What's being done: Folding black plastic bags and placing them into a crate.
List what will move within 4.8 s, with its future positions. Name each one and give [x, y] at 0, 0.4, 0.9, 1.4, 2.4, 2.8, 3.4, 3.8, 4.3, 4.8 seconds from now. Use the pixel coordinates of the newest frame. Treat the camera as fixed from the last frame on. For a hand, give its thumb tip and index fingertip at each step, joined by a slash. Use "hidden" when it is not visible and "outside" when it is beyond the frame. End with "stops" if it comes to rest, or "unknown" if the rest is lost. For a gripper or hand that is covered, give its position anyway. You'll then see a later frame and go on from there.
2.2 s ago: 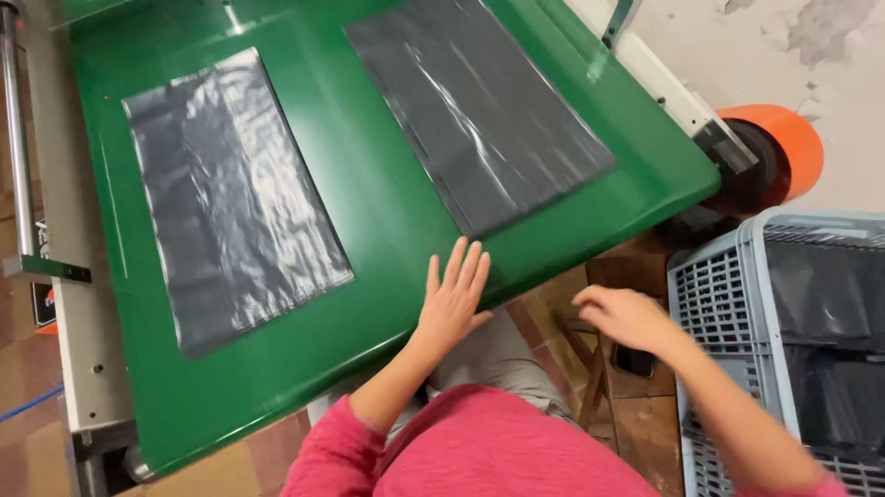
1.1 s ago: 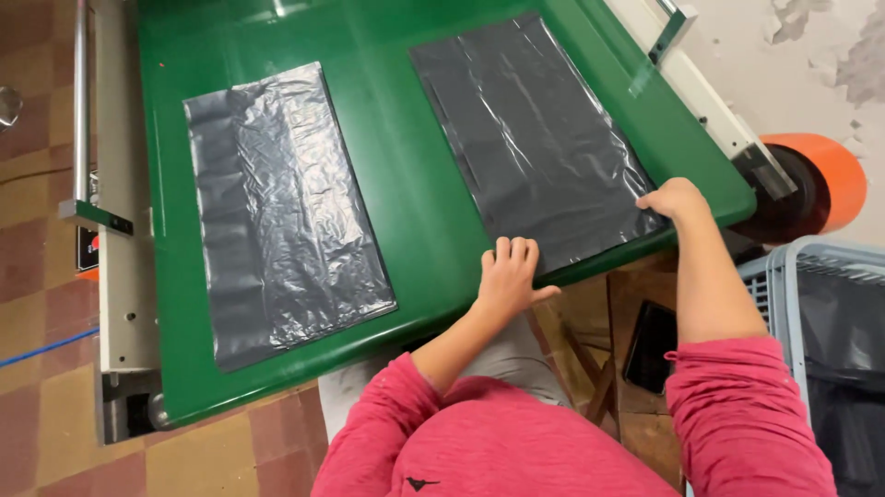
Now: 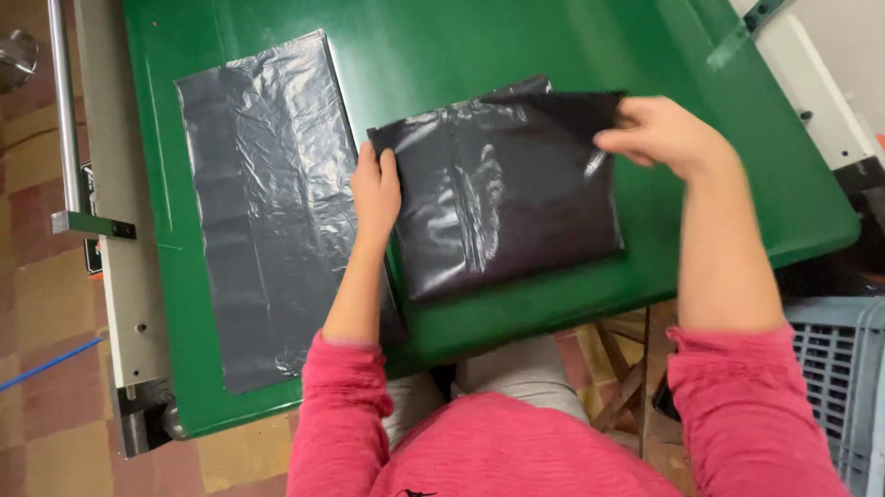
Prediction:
black plastic bag: [501, 191] [483, 182] [488, 183] [500, 192] [556, 207] [495, 235] stops
black plastic bag: [277, 214] [277, 214] [277, 214] [277, 214] [277, 214] [277, 214] [234, 216] [246, 233] [318, 232] [332, 223]
left hand: [387, 152]/[381, 156] [386, 145]/[377, 147] [418, 158]/[391, 149] [393, 193]/[397, 188] [516, 186]/[498, 187] [416, 284]/[377, 225] [316, 332]/[286, 295] [256, 354]/[247, 346] [240, 185]/[236, 180] [280, 195]/[274, 193]
right hand: [604, 145]/[617, 142] [543, 116]/[558, 98] [516, 122]/[518, 102] [587, 216]/[581, 210] [573, 238]/[562, 219] [475, 297]/[487, 256] [348, 318]/[337, 287] [380, 296]/[384, 290] [369, 135]/[375, 137] [359, 159]/[359, 144]

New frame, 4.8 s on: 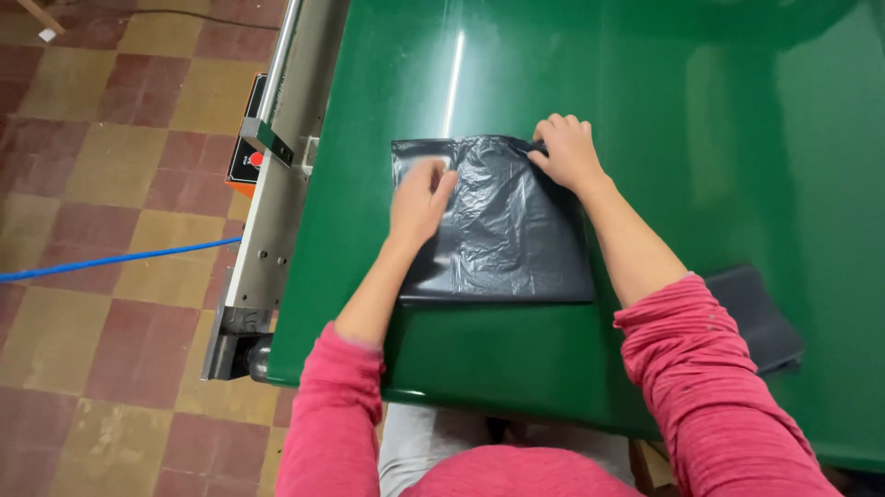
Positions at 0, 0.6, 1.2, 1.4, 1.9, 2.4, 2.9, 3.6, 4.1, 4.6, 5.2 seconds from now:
black plastic bag: [754, 318] [754, 318] [754, 318] [754, 318] [814, 337] [855, 389] outside hidden hidden hidden hidden
black plastic bag: [495, 221] [467, 240] [502, 243] [529, 245] [761, 288] [769, 324] outside outside outside outside hidden
black plastic bag: hidden hidden hidden hidden hidden hidden outside outside [818, 330] [746, 224] [753, 228]
left hand: [452, 176]/[439, 168] [381, 262]/[363, 215] [444, 201]/[466, 234] [498, 220]/[472, 212] [734, 255]/[721, 233] [776, 302]/[766, 274] outside [715, 418]/[760, 395] [728, 447]/[760, 446] [647, 172]/[643, 176] [652, 169]/[634, 152]
right hand: [530, 155]/[538, 140] [532, 276]/[524, 263] [516, 289]/[510, 274] [554, 265]/[542, 250] [772, 318]/[865, 308] [810, 344]/outside outside outside [729, 420]/[762, 409] outside [840, 169]/outside

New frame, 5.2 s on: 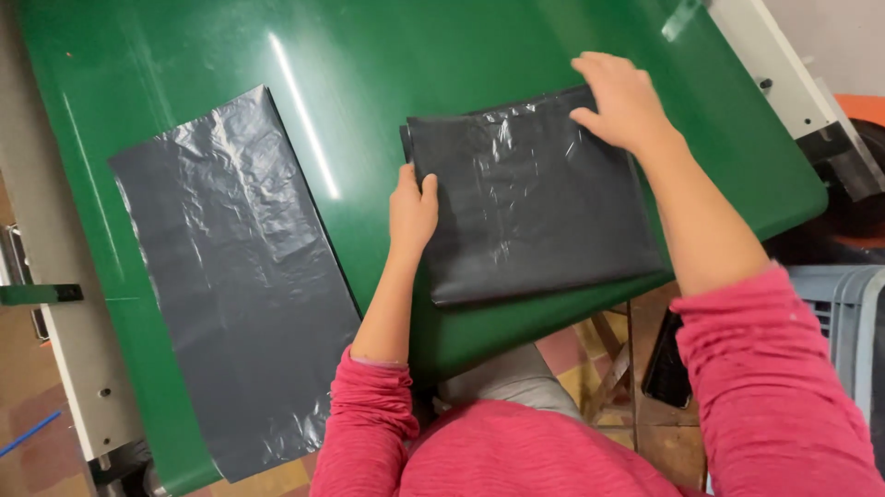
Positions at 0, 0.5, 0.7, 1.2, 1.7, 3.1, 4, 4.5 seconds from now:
black plastic bag: [530, 196] [529, 202] [527, 196] [529, 219] [528, 243] [526, 264] stops
black plastic bag: [235, 283] [235, 283] [235, 283] [235, 283] [235, 283] [238, 276] [295, 282] [289, 274]
left hand: [433, 176]/[416, 165] [444, 186]/[429, 172] [428, 174]/[470, 182] [483, 200]/[453, 164] [451, 299]/[447, 276] [226, 428]/[187, 401] [160, 258]/[155, 255] [162, 274]/[225, 266]
right hand: [578, 114]/[585, 59] [560, 137]/[559, 113] [559, 128]/[551, 109] [541, 235]/[544, 204] [503, 292]/[509, 246] [329, 397]/[296, 391] [283, 200]/[284, 191] [287, 213]/[281, 191]

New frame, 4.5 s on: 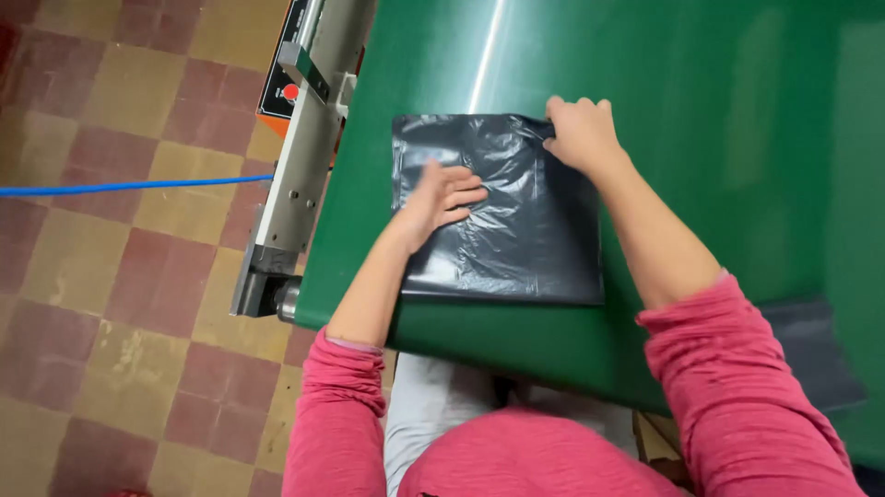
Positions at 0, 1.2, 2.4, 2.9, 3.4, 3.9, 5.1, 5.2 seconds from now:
black plastic bag: [813, 352] [813, 352] outside outside outside hidden hidden hidden
black plastic bag: [501, 210] [568, 293] outside outside outside outside outside outside
left hand: [438, 162]/[473, 177] [516, 310]/[508, 311] outside outside outside outside [870, 341]/[878, 341] [878, 226]/[868, 215]
right hand: [548, 155]/[554, 129] [523, 358]/[512, 341] outside outside outside outside outside outside

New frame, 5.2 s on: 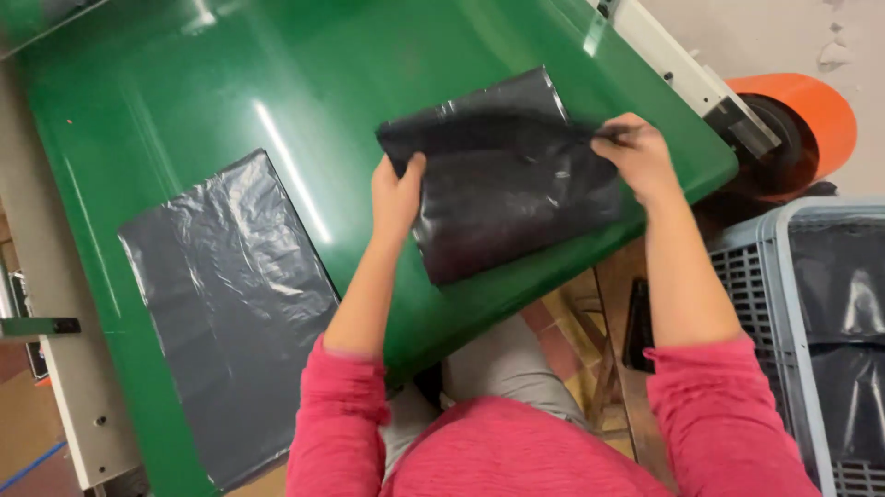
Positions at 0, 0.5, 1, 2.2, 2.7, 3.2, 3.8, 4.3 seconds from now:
black plastic bag: [505, 179] [488, 158] [481, 168] [502, 195] [525, 204] [519, 201] [531, 209] [531, 209]
black plastic bag: [228, 318] [228, 318] [228, 318] [228, 318] [228, 318] [228, 318] [208, 308] [213, 329]
left hand: [418, 155]/[417, 152] [408, 140]/[393, 140] [451, 160]/[432, 147] [476, 253]/[455, 194] [474, 170]/[489, 215] [480, 198]/[457, 190] [247, 429]/[203, 400] [212, 468]/[192, 436]
right hand: [598, 143]/[597, 130] [578, 170]/[595, 142] [511, 105]/[501, 85] [530, 168]/[550, 123] [532, 251]/[527, 244] [545, 226]/[540, 221] [329, 362]/[295, 358] [317, 387]/[281, 387]

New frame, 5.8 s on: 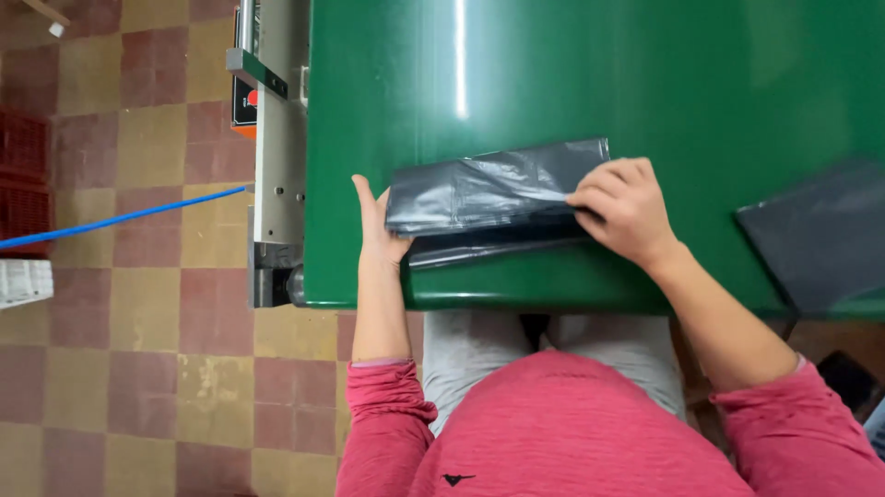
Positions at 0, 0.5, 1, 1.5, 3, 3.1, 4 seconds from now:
black plastic bag: [823, 235] [823, 235] [823, 235] [823, 235] outside outside hidden
black plastic bag: [498, 197] [516, 240] [556, 226] [699, 234] outside outside hidden
left hand: [356, 178]/[414, 169] [447, 290]/[443, 281] [495, 193]/[498, 221] [643, 232]/[634, 223] outside outside [832, 366]/[882, 309]
right hand: [579, 209]/[578, 203] [512, 300]/[490, 267] [574, 251]/[560, 245] [686, 251]/[710, 225] outside outside unknown

